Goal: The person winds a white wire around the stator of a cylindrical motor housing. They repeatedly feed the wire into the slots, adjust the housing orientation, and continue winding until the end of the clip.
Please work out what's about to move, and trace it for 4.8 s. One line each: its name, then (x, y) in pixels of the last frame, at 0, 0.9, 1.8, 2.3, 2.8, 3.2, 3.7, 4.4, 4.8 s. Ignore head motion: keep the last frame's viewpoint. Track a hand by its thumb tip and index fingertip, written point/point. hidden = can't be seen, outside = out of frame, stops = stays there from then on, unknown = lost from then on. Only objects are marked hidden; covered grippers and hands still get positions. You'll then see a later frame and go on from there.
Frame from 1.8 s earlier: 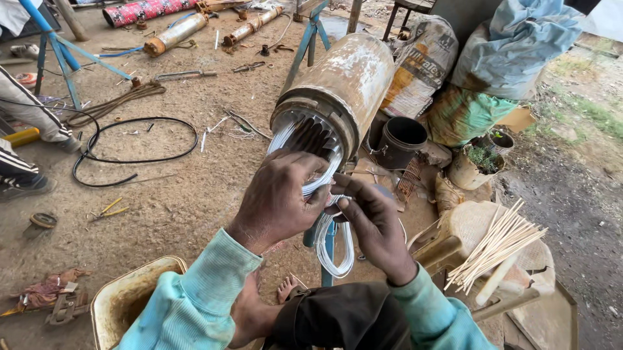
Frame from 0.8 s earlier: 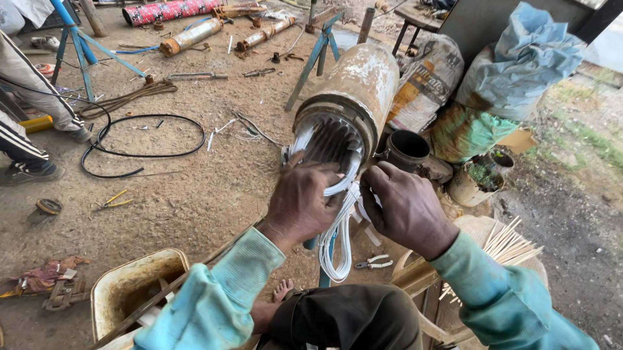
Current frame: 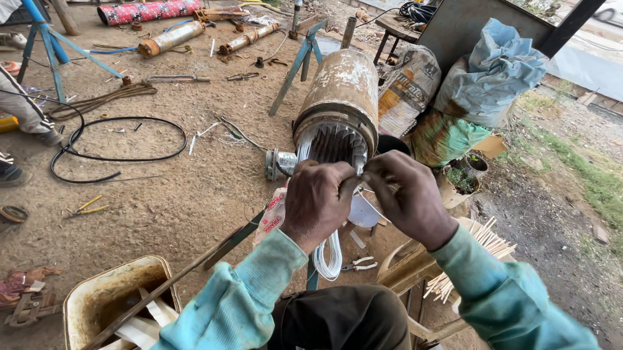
white wire coil: (350, 173) (353, 187) (365, 195) (364, 200) (363, 204) (362, 208) (352, 203) (347, 203) (347, 199)
left hand: (358, 178)/(350, 182) (355, 169)/(351, 173) (355, 161)/(351, 170) (177, 337)/(168, 328) (135, 290)/(126, 291) (341, 227)/(340, 211) (342, 206)/(340, 199) (341, 210)/(342, 198) (343, 195)/(343, 181)
right hand: (369, 178)/(372, 170) (359, 211)/(354, 208) (372, 205)/(379, 184) unknown

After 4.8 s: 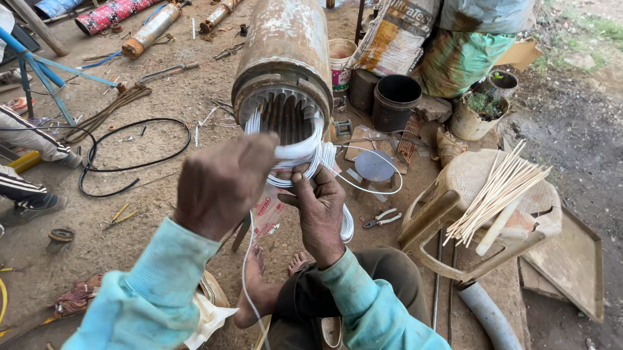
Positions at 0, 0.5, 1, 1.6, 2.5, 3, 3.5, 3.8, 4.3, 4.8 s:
white wire coil: (292, 160) (293, 158) (307, 147) (312, 144) (317, 142) (318, 147) (323, 147) (321, 144) (318, 142) (314, 144)
left hand: (275, 157)/(269, 139) (284, 195)/(275, 163) (287, 165)/(278, 167) (299, 169)/(290, 170) (295, 161)/(293, 161) (300, 163)/(292, 165) (299, 155)/(290, 160) (295, 147)/(293, 145) (288, 146)/(285, 154) (282, 152)/(273, 143)
right hand: (298, 172)/(293, 165) (323, 188)/(317, 162) (325, 173)/(318, 144) (325, 167)/(319, 144) (325, 167)/(318, 143) (323, 166)/(322, 147) (326, 165)/(325, 155) (325, 162)/(322, 151) (319, 163)/(313, 153) (318, 159)/(311, 148)

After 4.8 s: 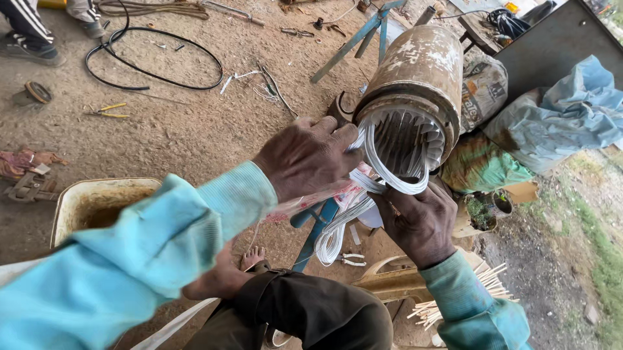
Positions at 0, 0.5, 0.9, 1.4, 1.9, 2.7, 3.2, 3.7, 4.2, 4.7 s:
white wire coil: (385, 180) (384, 183) (383, 188) (373, 179) (371, 181) (371, 177) (365, 131) (361, 139) (376, 175) (377, 180)
left hand: (350, 168)/(347, 155) (346, 172)/(343, 165) (353, 173)/(356, 161) (350, 200)/(369, 168) (346, 205)/(364, 181) (348, 207)/(362, 177) (233, 221)/(230, 209) (339, 191)/(341, 169) (362, 195)/(365, 178) (356, 176)/(337, 178)
right hand: (377, 194)/(381, 182) (376, 198)/(382, 186) (373, 193)/(380, 181) (352, 219)/(396, 189) (342, 220)/(386, 197) (380, 211)/(407, 185) unknown

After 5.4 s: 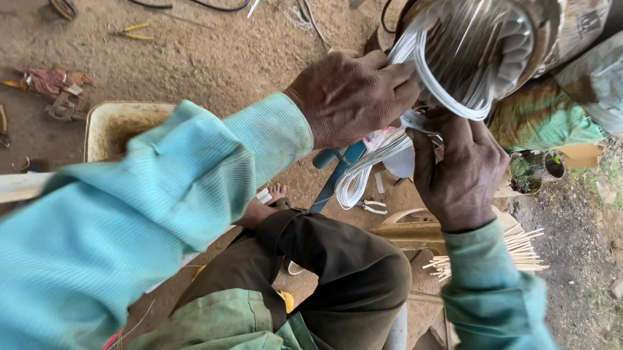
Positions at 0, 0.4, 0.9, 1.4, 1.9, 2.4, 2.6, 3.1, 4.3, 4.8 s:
cylindrical motor housing: (477, 34) (477, 34) (477, 34) (477, 34) (477, 34) (477, 34) (477, 34) (477, 34) outside (514, 1)
white wire coil: (433, 102) (437, 94) (414, 93) (418, 98) (415, 102) (416, 115) (413, 116) (411, 116) (362, 12) outside
left hand: (402, 103)/(401, 82) (405, 83)/(401, 82) (389, 69)/(376, 53) (402, 75)/(397, 75) (406, 66)/(397, 39) (406, 114)/(375, 102) (410, 102)/(383, 105) (402, 67)/(386, 77) outside outside
right hand: (414, 127)/(431, 119) (414, 116)/(427, 114) (411, 124)/(417, 116) (420, 126)/(415, 106) (429, 139)/(431, 121) (437, 135)/(443, 117) (423, 127)/(437, 119) (416, 131)/(425, 123) outside outside

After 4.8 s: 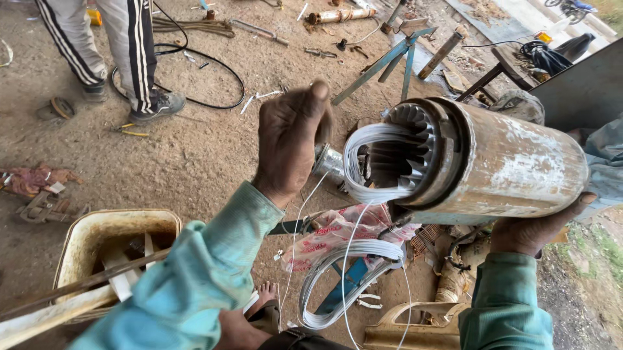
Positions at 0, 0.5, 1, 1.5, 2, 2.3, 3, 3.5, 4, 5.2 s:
cylindrical motor housing: (487, 160) (493, 164) (498, 166) (492, 169) (487, 160) (486, 160) (476, 169) (471, 164) (472, 166) (467, 163)
white wire coil: (358, 170) (378, 167) (371, 174) (371, 174) (375, 173) (376, 169) (378, 184) (378, 184) (379, 177) (375, 188)
left hand: (329, 102)/(332, 129) (341, 132)/(349, 166) (322, 114)/(335, 82) (314, 92)/(330, 70) (361, 204)/(365, 174) (374, 208)/(376, 182) (365, 52)/(349, 13) (355, 207)/(356, 175) (371, 213)/(369, 194) (366, 161)/(370, 160)
right hand: (601, 201)/(575, 152) (592, 208)/(568, 157) (610, 213)/(574, 157) (586, 211)/(565, 163) (604, 205)/(567, 161) (608, 200)/(570, 159) (600, 179)/(554, 137) (591, 184)/(547, 146) (599, 186)/(560, 144) (579, 181)/(532, 163)

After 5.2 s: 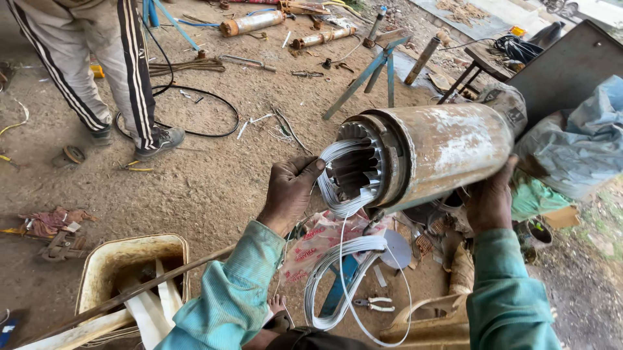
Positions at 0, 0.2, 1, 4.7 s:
cylindrical motor housing: (428, 156) (423, 161) (437, 173) hidden
white wire coil: (331, 183) (344, 208) (398, 266) (313, 180)
left hand: (326, 162)/(332, 161) (335, 191)/(343, 191) (365, 260)/(360, 231) (300, 197)/(297, 146)
right hand: (518, 157)/(484, 147) (497, 188)/(480, 186) (417, 260)/(400, 253) unknown

